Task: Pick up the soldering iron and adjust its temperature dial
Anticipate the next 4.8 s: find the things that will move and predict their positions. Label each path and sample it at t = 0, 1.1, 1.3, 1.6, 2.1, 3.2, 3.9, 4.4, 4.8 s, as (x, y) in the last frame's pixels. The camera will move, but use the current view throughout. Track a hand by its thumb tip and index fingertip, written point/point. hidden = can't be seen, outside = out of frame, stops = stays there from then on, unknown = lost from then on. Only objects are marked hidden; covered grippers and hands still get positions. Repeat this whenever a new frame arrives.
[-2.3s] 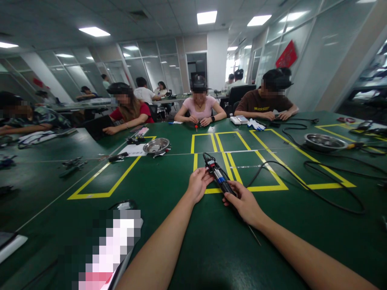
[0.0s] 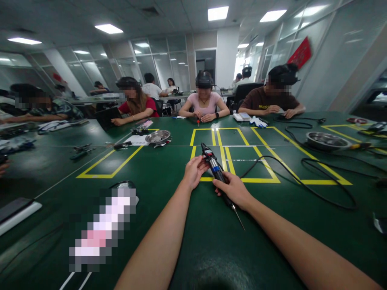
black corded soldering iron with blue band: (218, 172) (219, 173) (219, 173) (217, 173) (236, 167) (283, 163) (219, 170) stops
right hand: (214, 181)/(215, 178) (213, 181)/(215, 179) (214, 181)/(214, 178) (213, 184)/(216, 170) (231, 169)/(233, 154) (269, 159)/(272, 159) (219, 183)/(223, 163) (217, 180)/(219, 182) (219, 177)/(220, 182)

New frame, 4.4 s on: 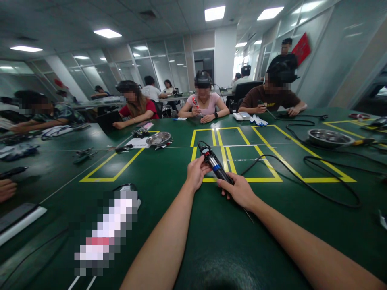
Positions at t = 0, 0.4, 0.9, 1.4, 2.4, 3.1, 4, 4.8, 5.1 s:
right hand: (218, 180)/(220, 183) (221, 177)/(221, 182) (220, 177)/(221, 182) (221, 177)/(222, 182) (221, 178)/(221, 182) (221, 178)/(222, 183) (220, 179)/(219, 174) (223, 185)/(215, 179) (223, 186)/(220, 183)

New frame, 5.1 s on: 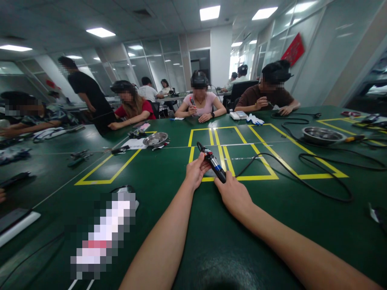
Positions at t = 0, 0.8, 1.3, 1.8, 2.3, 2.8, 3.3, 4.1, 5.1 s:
black corded soldering iron with blue band: (220, 172) (283, 160) (276, 158) (243, 161) (222, 170) (217, 172) stops
right hand: (221, 185)/(217, 182) (279, 156)/(278, 154) (267, 159)/(275, 152) (239, 167)/(248, 152) (224, 180)/(224, 161) (214, 180)/(216, 183) (216, 178)/(220, 184) (218, 177)/(220, 184) (227, 171)/(239, 178)

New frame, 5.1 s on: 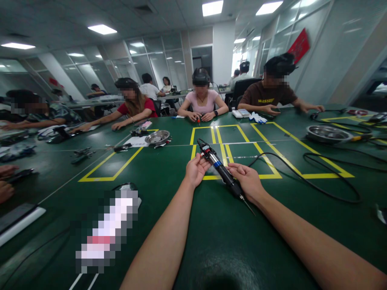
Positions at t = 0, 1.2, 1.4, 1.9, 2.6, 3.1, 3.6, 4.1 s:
right hand: (230, 169)/(242, 177) (228, 172)/(227, 170) (227, 174)/(226, 170) (227, 174)/(227, 171) (238, 176)/(233, 170) (242, 179)/(240, 179) (240, 181)/(237, 176) (238, 177)/(234, 175)

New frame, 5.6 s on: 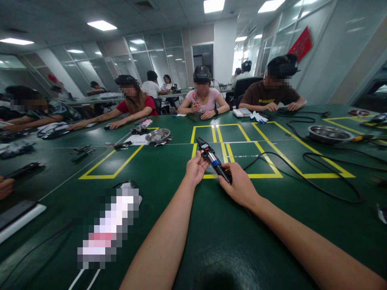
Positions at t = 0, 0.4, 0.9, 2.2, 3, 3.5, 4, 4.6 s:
black corded soldering iron with blue band: (220, 169) (219, 169) (220, 169) hidden (285, 160) (275, 155) (234, 161) (220, 170)
left hand: (201, 151)/(204, 152) (201, 151)/(204, 152) (201, 152)/(204, 152) (209, 155)/(210, 155) (208, 156)/(210, 155) (206, 153)/(210, 155) (208, 152)/(213, 154) (206, 153)/(205, 155)
right hand: (222, 177)/(222, 169) (223, 175)/(222, 169) (220, 184)/(214, 175) unknown

